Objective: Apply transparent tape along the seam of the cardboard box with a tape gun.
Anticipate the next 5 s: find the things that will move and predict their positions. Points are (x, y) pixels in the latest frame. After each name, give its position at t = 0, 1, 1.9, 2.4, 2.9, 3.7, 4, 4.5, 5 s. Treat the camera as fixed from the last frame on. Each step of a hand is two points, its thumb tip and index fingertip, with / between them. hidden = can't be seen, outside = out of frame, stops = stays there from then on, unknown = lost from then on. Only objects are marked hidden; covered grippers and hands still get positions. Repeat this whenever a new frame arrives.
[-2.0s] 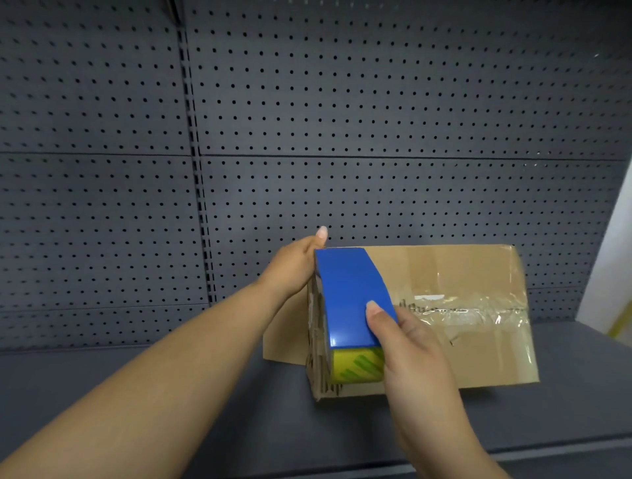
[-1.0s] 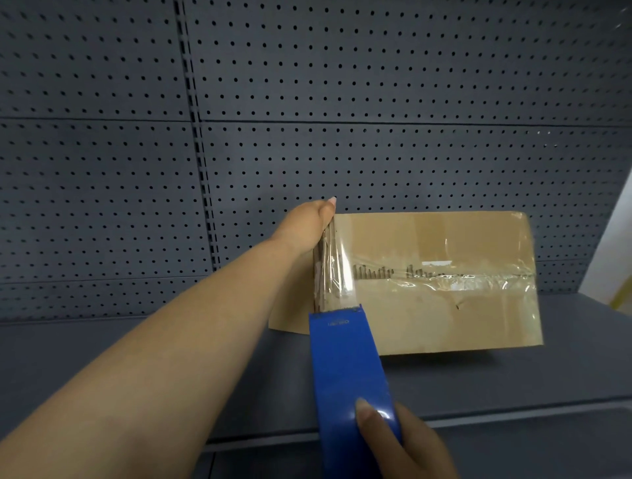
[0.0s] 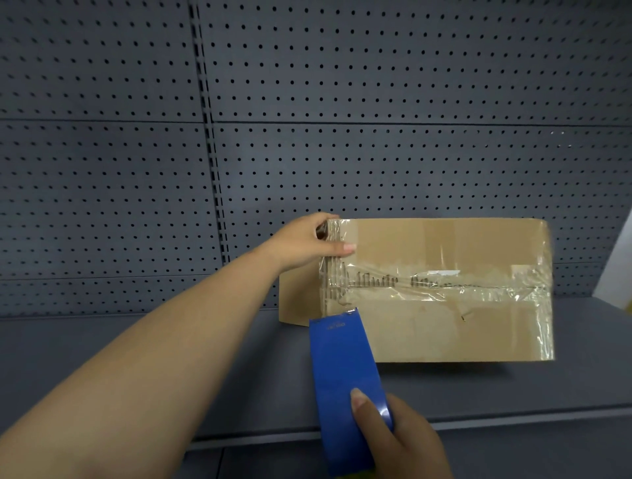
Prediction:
brown cardboard box: (433, 289) (443, 267) (446, 272) (443, 276) (440, 278) (439, 277) (440, 278) (444, 280) (445, 282)
blue tape gun with yellow tape roll: (349, 393) (377, 345) (370, 299) (382, 331) (375, 355) (362, 367) (363, 373) (371, 374) (372, 367)
left hand: (355, 248)/(342, 217) (358, 230)/(362, 199) (359, 220)/(339, 202) (353, 224)/(337, 204) (350, 222)/(335, 202) (359, 219)/(336, 241) (356, 243)/(338, 219) (346, 239)/(333, 224) (350, 237)/(338, 272)
right hand: (361, 371)/(356, 386) (387, 335)/(372, 353) (374, 296)/(354, 307) (386, 339)/(385, 344) (374, 348)/(393, 343) (355, 380)/(361, 375) (355, 402)/(358, 384) (371, 399)/(371, 393) (370, 393)/(362, 387)

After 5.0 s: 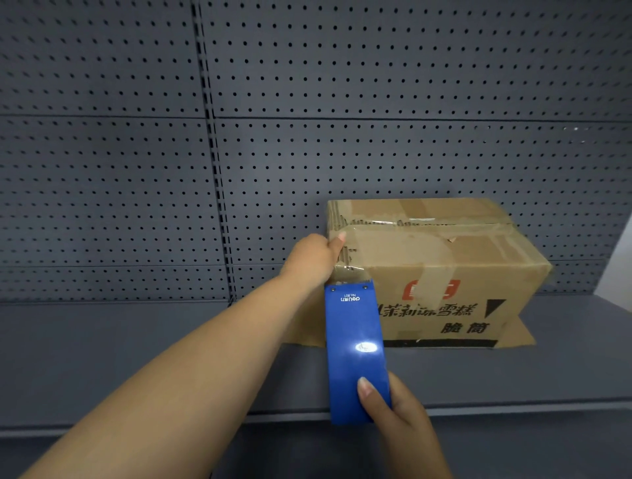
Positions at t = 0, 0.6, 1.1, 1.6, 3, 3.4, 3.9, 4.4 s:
brown cardboard box: (433, 274) (433, 272) (424, 273) (423, 272) (409, 267) (408, 246) (412, 279) (417, 280)
blue tape gun with yellow tape roll: (357, 352) (360, 355) (365, 373) (367, 338) (349, 355) (337, 273) (415, 84) outside
left hand: (342, 229)/(330, 262) (372, 273)/(374, 230) (370, 261)/(370, 227) (368, 260)/(369, 227) (366, 257)/(369, 225) (351, 251)/(369, 222) (356, 284)/(367, 220) (355, 287)/(369, 225)
right hand: (355, 376)/(346, 370) (355, 376)/(349, 370) (360, 388)/(356, 400) (365, 306)/(379, 347) (389, 289)/(373, 291) (380, 249)/(379, 268) (455, 128)/(442, 156) (563, 177)/(565, 212)

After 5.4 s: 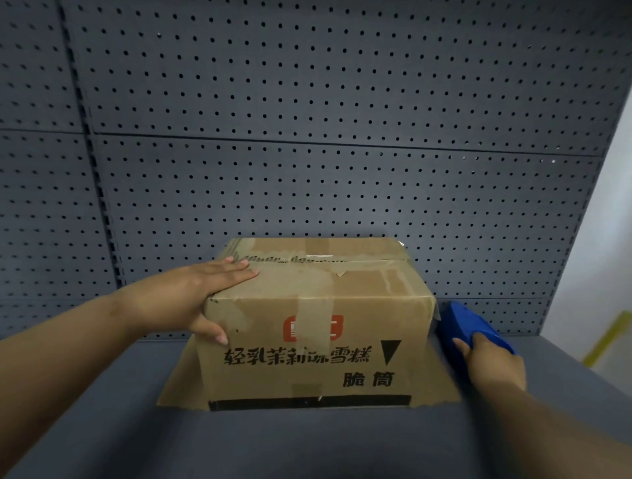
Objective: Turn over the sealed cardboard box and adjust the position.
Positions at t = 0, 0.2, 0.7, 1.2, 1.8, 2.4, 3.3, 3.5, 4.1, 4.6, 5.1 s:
brown cardboard box: (314, 322) (314, 323) (312, 324) (313, 324) (312, 327) (302, 328) (308, 357) (280, 373) (268, 399) (237, 413) (234, 273)
blue tape gun with yellow tape roll: (472, 336) (471, 342) (463, 355) (465, 386) stops
left hand: (230, 345)/(261, 264) (233, 343)/(260, 265) (232, 344)/(261, 265) (225, 317)/(251, 266) (189, 289)/(204, 259) (165, 294)/(166, 262) (165, 247)/(185, 260) (136, 256)/(156, 247) (136, 287)/(170, 311) (58, 362)/(93, 328) (85, 346)/(71, 251)
right hand: (459, 334)/(473, 354) (455, 339)/(471, 354) (458, 329)/(474, 345) (395, 235)/(404, 257) (470, 273)/(437, 289) (455, 307)/(417, 329) (452, 245)/(453, 256) (438, 274)/(426, 275) (399, 318)/(390, 341) (415, 372)/(391, 349) (358, 378)/(383, 282)

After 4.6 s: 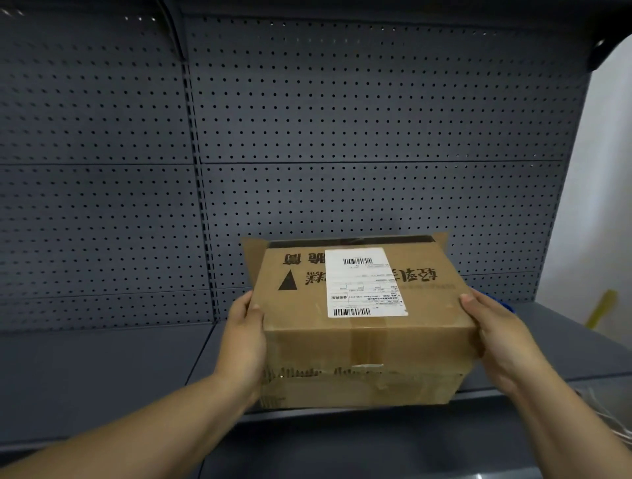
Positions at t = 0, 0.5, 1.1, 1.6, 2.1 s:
brown cardboard box: (360, 321) (339, 248) (325, 282) (324, 296) (322, 294)
left hand: (255, 299)/(262, 283) (252, 297)/(235, 240) (225, 285)/(261, 293) (236, 291)/(254, 306) (259, 247)/(245, 229)
right hand: (460, 290)/(443, 283) (420, 307)/(429, 249) (433, 277)/(397, 293) (422, 283)/(398, 299) (380, 241)/(394, 232)

